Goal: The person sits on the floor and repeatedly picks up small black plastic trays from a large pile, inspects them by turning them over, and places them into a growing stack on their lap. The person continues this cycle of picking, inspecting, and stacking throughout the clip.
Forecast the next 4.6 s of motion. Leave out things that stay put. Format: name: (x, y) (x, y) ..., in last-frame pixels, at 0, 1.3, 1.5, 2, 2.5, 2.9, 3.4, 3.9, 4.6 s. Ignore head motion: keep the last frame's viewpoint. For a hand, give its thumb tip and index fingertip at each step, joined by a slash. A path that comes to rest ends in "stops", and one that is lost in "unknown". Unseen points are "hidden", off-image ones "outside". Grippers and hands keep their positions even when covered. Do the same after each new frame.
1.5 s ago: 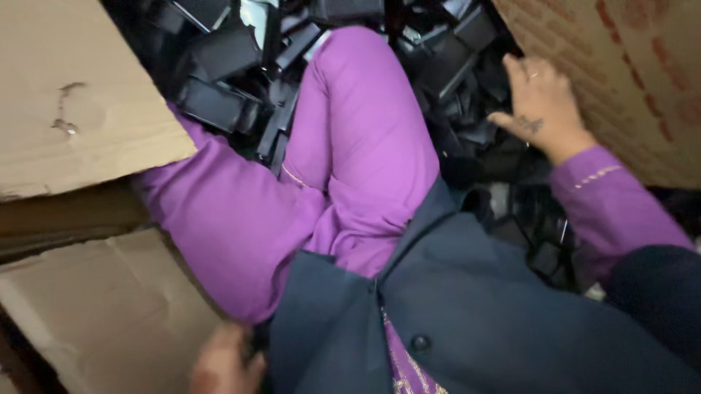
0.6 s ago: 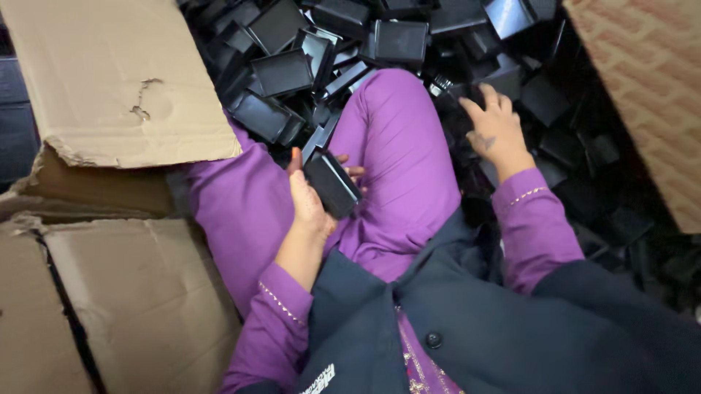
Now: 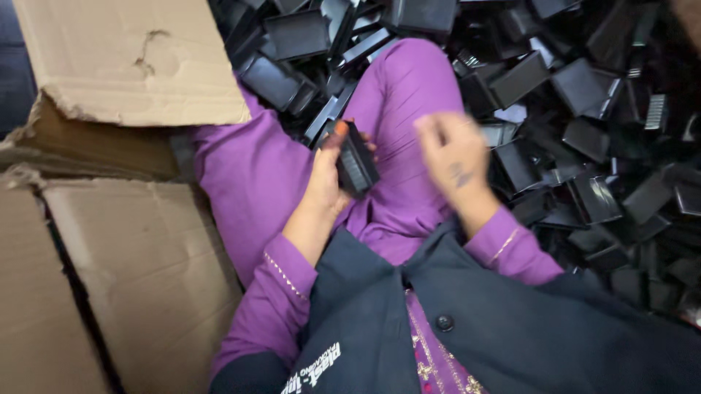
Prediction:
black ribbed plastic tray: (353, 159) (346, 143) (357, 152) (351, 157) (320, 147) (308, 120) (314, 169) (337, 162) (331, 149)
black plastic tray: hidden (367, 129) (368, 120) (354, 123) (366, 155) hidden hidden hidden hidden
black embossed plastic tray: hidden hidden hidden hidden (416, 8) (333, 129) (328, 137) (387, 122) (391, 201)
left hand: (338, 126)/(351, 121) (353, 126)/(336, 105) (362, 130)/(345, 102) (362, 133)/(335, 100) (274, 127)/(303, 109) (314, 127)/(300, 99) (272, 129)/(298, 142) (315, 117)/(315, 137) (362, 162)/(339, 125)
right hand: (421, 124)/(433, 126) (374, 153)/(377, 111) (373, 151)/(373, 105) (372, 165)/(368, 120) (436, 33)/outside (344, 149)/(336, 104) (344, 137)/(333, 130) (373, 136)/(371, 115) (397, 207)/(365, 159)

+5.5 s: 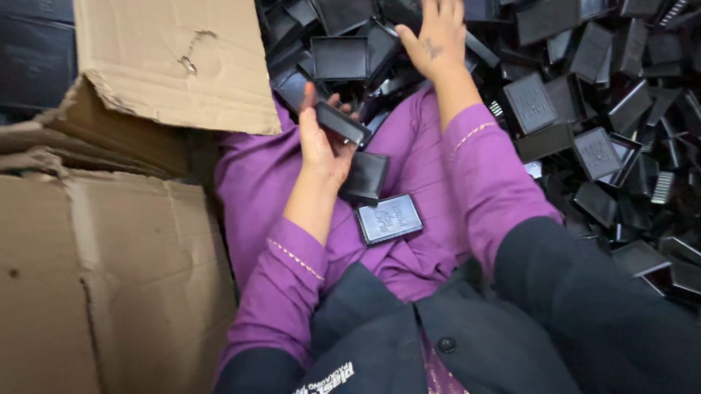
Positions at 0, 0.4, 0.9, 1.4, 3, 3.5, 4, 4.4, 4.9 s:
black plastic tray: (342, 123) (352, 128) (342, 102) (347, 145) hidden hidden hidden hidden hidden
black ribbed plastic tray: hidden (391, 57) (369, 109) (370, 139) hidden hidden hidden hidden hidden
left hand: (302, 97)/(312, 87) (340, 90)/(343, 85) (357, 101)/(340, 76) (361, 111)/(361, 104) unknown
right hand: (393, 15)/outside (367, 85)/(413, 44) (379, 107)/(372, 80) (369, 128)/(373, 85) unknown

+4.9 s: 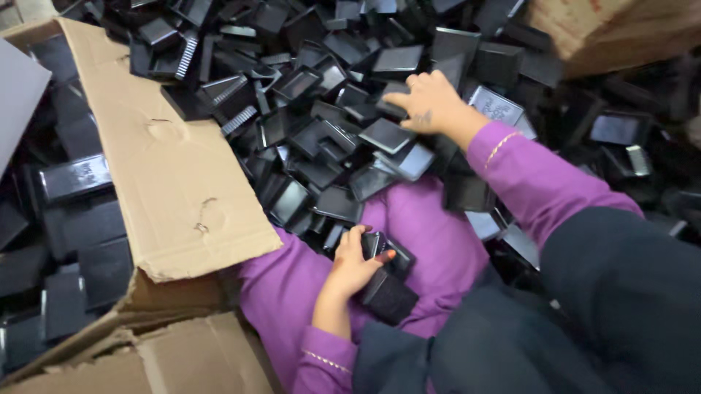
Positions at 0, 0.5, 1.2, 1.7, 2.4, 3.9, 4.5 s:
glossy black plastic tray: hidden (372, 227) (377, 225) (330, 254) (337, 250) (364, 264) (395, 295)
left hand: (392, 257)/(366, 228) (347, 214)/(338, 195) (395, 234)/(365, 191) (348, 253)/(333, 216) (321, 216)/(344, 206) (345, 241)/(349, 203) (366, 218)/(338, 196)
right hand: (403, 127)/(387, 99) (378, 237)/(375, 199) (389, 249)/(394, 197) (407, 191)/(409, 161) (367, 231)/(365, 221) (372, 252)/(357, 223) (387, 202)/(372, 181)

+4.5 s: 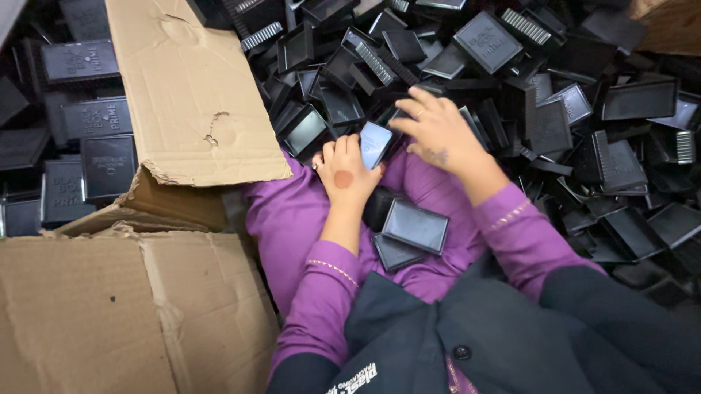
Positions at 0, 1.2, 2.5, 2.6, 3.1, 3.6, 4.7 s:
black embossed plastic tray: hidden (401, 136) (408, 202) (425, 210) (436, 226) stops
black plastic tray: (373, 143) (332, 145) (376, 160) (379, 161) (378, 156) (344, 157) (381, 145)
black tray with embossed lettering: (487, 43) (487, 43) (487, 43) (487, 43) (487, 43) (487, 38) (474, 35)
left hand: (381, 166)/(356, 138) (361, 153)/(322, 144) (355, 156)/(376, 157) (376, 156)/(354, 149) (381, 160)/(361, 161) (323, 149)/(346, 140) (387, 159)/(381, 133)
right hand: (407, 150)/(396, 125) (386, 153)/(413, 102) (401, 155)/(413, 164) (406, 163)/(419, 173) (461, 132)/(493, 103) (417, 108)/(435, 75) (400, 169)/(416, 128)

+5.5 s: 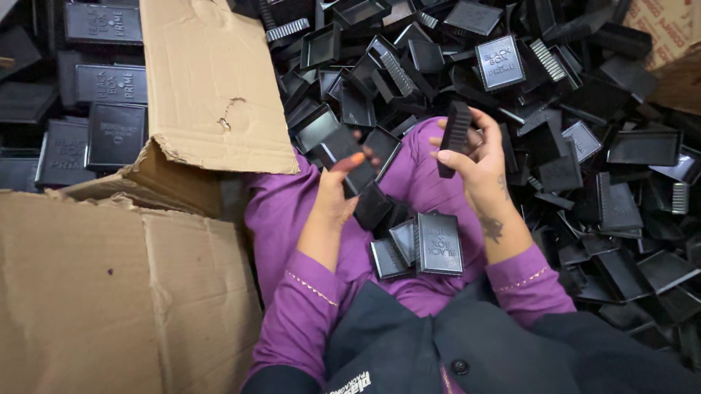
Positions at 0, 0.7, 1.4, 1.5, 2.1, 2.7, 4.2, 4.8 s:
black plastic tray: (343, 156) (335, 168) (323, 163) (323, 163) (328, 164) (341, 156) (376, 196) (398, 267)
black ribbed plastic tray: (455, 139) (371, 163) hidden hidden hidden hidden hidden hidden
black ribbed plastic tray: hidden hidden (395, 150) (403, 164) (396, 163) (372, 145) (406, 202) (440, 263)
left hand: (356, 161)/(356, 138) (319, 144)/(328, 147) (316, 149)/(326, 150) (317, 149)/(327, 150) (328, 149)/(331, 148) (352, 153)/(357, 139) (324, 152)/(312, 122) (349, 163)/(327, 144)
right hand: (444, 155)/(460, 113) (365, 143)/(367, 108) (397, 132)/(379, 126) (395, 136)/(375, 134) (393, 132)/(390, 115) (371, 171)/(377, 132) (411, 241)/(377, 187) (395, 170)/(402, 150)

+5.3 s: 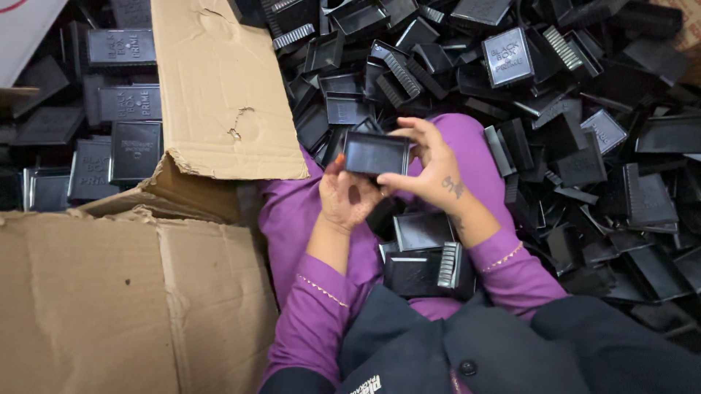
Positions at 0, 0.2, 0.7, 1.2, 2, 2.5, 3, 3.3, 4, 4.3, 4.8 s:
black plastic tray: (376, 153) (375, 144) (355, 147) (327, 164) (336, 151) (302, 151) (298, 160) (346, 143) (355, 150) (364, 145) (362, 143)
black plastic tray: hidden hidden hidden hidden (367, 145) (385, 151) (374, 186) (383, 212) (378, 206) stops
left hand: (339, 160)/(363, 152) (352, 156)/(370, 145) (349, 168)/(349, 133) (312, 154)/(318, 152) (365, 160)/(357, 144) (315, 148)/(303, 132) (287, 152)/(303, 145) (362, 160)/(328, 136) (375, 160)/(357, 140) (371, 156)/(362, 138) (364, 153)/(358, 138)
right hand: (381, 180)/(402, 117) (381, 176)/(403, 130) (370, 180)/(374, 151) (386, 136)/(377, 124) (383, 171)/(375, 137) (398, 175)/(380, 132) (382, 214)/(373, 176) (382, 190)/(372, 188) (381, 174)/(376, 130) (383, 178)/(383, 127) (384, 174)/(386, 126)

